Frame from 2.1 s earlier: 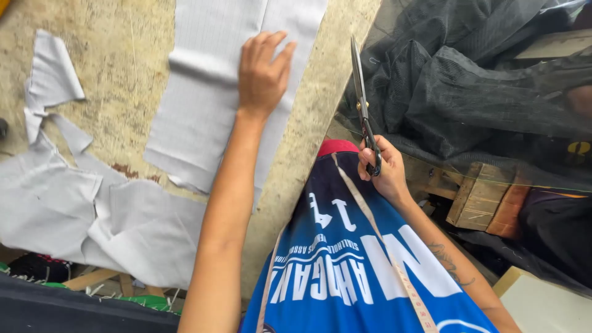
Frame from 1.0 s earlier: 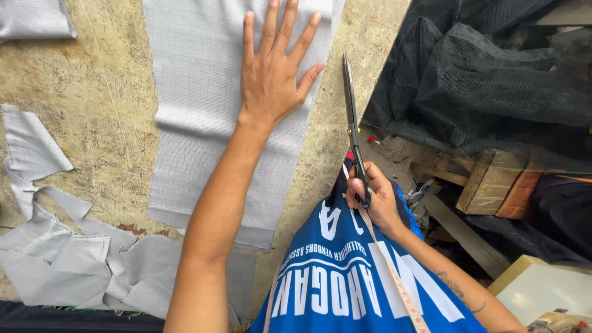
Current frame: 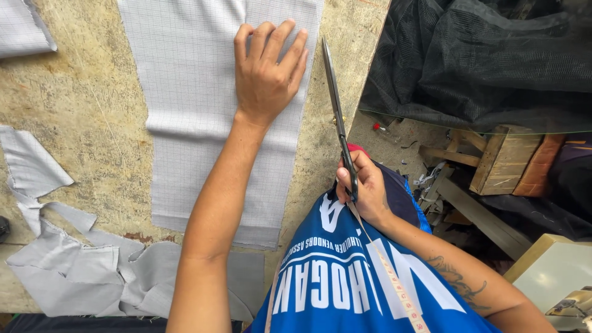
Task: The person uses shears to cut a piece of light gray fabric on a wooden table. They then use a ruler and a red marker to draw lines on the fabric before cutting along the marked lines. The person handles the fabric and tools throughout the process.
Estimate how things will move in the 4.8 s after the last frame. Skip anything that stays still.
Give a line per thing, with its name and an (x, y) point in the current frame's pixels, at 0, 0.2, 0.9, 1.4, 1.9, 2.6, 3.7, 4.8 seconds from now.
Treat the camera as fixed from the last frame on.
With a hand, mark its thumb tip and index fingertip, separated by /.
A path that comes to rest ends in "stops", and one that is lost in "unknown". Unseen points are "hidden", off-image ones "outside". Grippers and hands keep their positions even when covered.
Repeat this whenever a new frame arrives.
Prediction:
black-handled tailor's shears: (339, 123) (333, 115) (327, 101) (322, 84) (321, 77) (320, 71) (323, 59) (383, 24)
left hand: (307, 45)/(304, 32) (310, 47)/(304, 33) (309, 46)/(305, 35) (309, 46)/(304, 35) (309, 47)/(305, 34) (309, 46)/(305, 33) (310, 46)/(308, 33) outside
right hand: (339, 169)/(341, 171) (329, 163)/(334, 164) (318, 150)/(327, 152) (310, 134)/(318, 136) (307, 128)/(318, 130) (308, 121)/(316, 124) (307, 110)/(319, 114) (423, 68)/(421, 70)

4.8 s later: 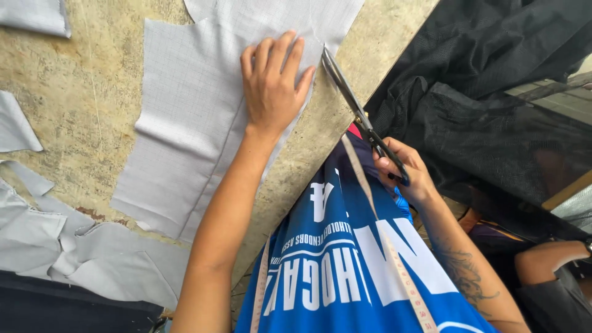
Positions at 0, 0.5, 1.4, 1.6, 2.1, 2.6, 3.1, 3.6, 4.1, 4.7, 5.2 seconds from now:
black-handled tailor's shears: (361, 117) (361, 109) (357, 103) (352, 99) (333, 104) (314, 100) (305, 88) (303, 80) (301, 75) (300, 71) (300, 61)
left hand: (312, 64)/(300, 41) (312, 64)/(298, 39) (307, 56)/(294, 33) (306, 58)/(295, 32) (296, 58)/(294, 34) (290, 59)/(293, 41) (274, 63)/(286, 39) (266, 63)/(282, 30) (265, 66)/(286, 31) (263, 65)/(288, 26) (259, 66)/(288, 27)
right hand: (378, 162)/(378, 160) (373, 150)/(375, 147) (367, 149)/(374, 147) (360, 146)/(369, 145) (329, 149)/(340, 150) (299, 144)/(311, 150) (285, 130)/(298, 138) (281, 120)/(293, 127) (280, 117)/(290, 125) (278, 114)/(288, 125) (277, 97)/(285, 107)

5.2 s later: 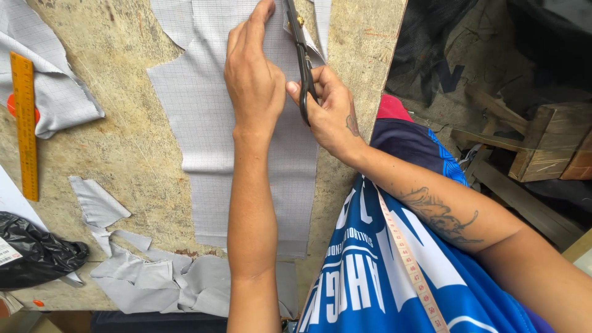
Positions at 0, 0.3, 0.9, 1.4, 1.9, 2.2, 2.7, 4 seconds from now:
black-handled tailor's shears: (298, 32) (295, 27) (292, 18) (289, 7) outside outside outside outside
left hand: (260, 60)/(269, 1) (254, 69)/outside (257, 68)/(269, 1) (252, 68)/outside (265, 55)/outside (253, 62)/outside (272, 43)/outside outside
right hand: (290, 84)/(303, 90) (287, 78)/(300, 86) (282, 66)/(296, 76) (281, 69)/(294, 76) (272, 47)/(288, 54) (277, 40)/(292, 47) outside outside

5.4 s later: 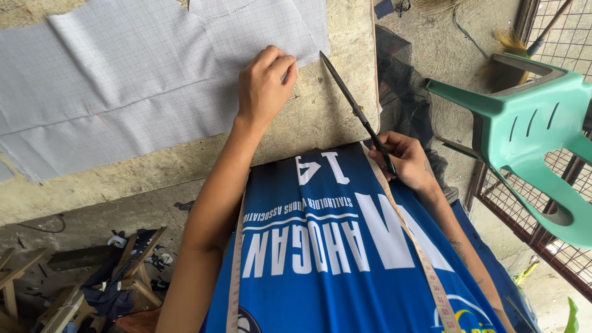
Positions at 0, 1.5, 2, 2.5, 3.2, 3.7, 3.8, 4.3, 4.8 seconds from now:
black-handled tailor's shears: (357, 112) (362, 108) (360, 46) (342, 34) (344, 33) (337, 34) (341, 33) (362, 112) (347, 113)
left hand: (293, 60)/(292, 63) (294, 59)/(296, 57) (299, 61)/(296, 62) (297, 62)/(297, 65) (301, 69)/(301, 66) (280, 63)/(290, 55) (269, 55)/(275, 47) (291, 60)/(290, 57) (295, 58)/(295, 55)
right hand: (369, 154)/(374, 153) (372, 153)/(376, 152) (340, 99)/(355, 95) (331, 80)/(341, 75) (332, 78)/(343, 75) (329, 76)/(336, 68) (332, 78)/(343, 71) (382, 162)/(380, 160) (356, 155)/(358, 153)

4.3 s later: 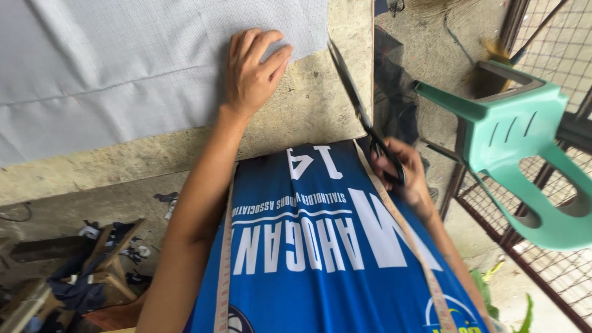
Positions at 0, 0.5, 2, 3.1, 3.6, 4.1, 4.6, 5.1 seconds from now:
black-handled tailor's shears: (359, 109) (344, 109) (342, 89) (339, 82) (335, 69) (331, 54) (326, 40) (329, 15)
right hand: (377, 162)/(374, 159) (351, 153)/(352, 151) (345, 133)/(352, 130) (342, 126)/(352, 127) (337, 115)/(348, 115) (333, 102)/(345, 103) (331, 89)/(345, 89) (339, 75)/(337, 71)

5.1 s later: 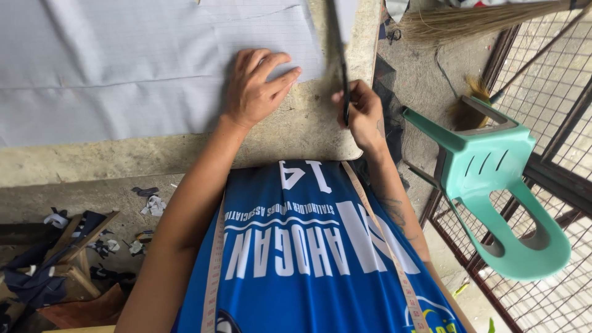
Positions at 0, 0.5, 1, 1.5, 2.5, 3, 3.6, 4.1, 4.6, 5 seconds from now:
black-handled tailor's shears: (339, 48) (390, 84) (360, 116) (353, 143) outside outside stops
yellow-orange ruler: hidden hidden hidden hidden hidden hidden outside outside (284, 117) (312, 197)
red marking chalk: hidden hidden hidden hidden hidden hidden outside outside (337, 45) (324, 5)
wide light gray fabric panel: (92, 42) (92, 42) (47, 37) hidden hidden hidden hidden hidden hidden hidden
left hand: (297, 73)/(300, 70) (151, 90)/(143, 80) (107, 70)/(114, 79) unknown
right hand: (341, 101)/(339, 98) (385, 110)/(389, 118) (359, 152)/(359, 150) (349, 163)/(348, 169) outside outside outside outside (351, 68)/(346, 61) (339, 35)/(337, 24)

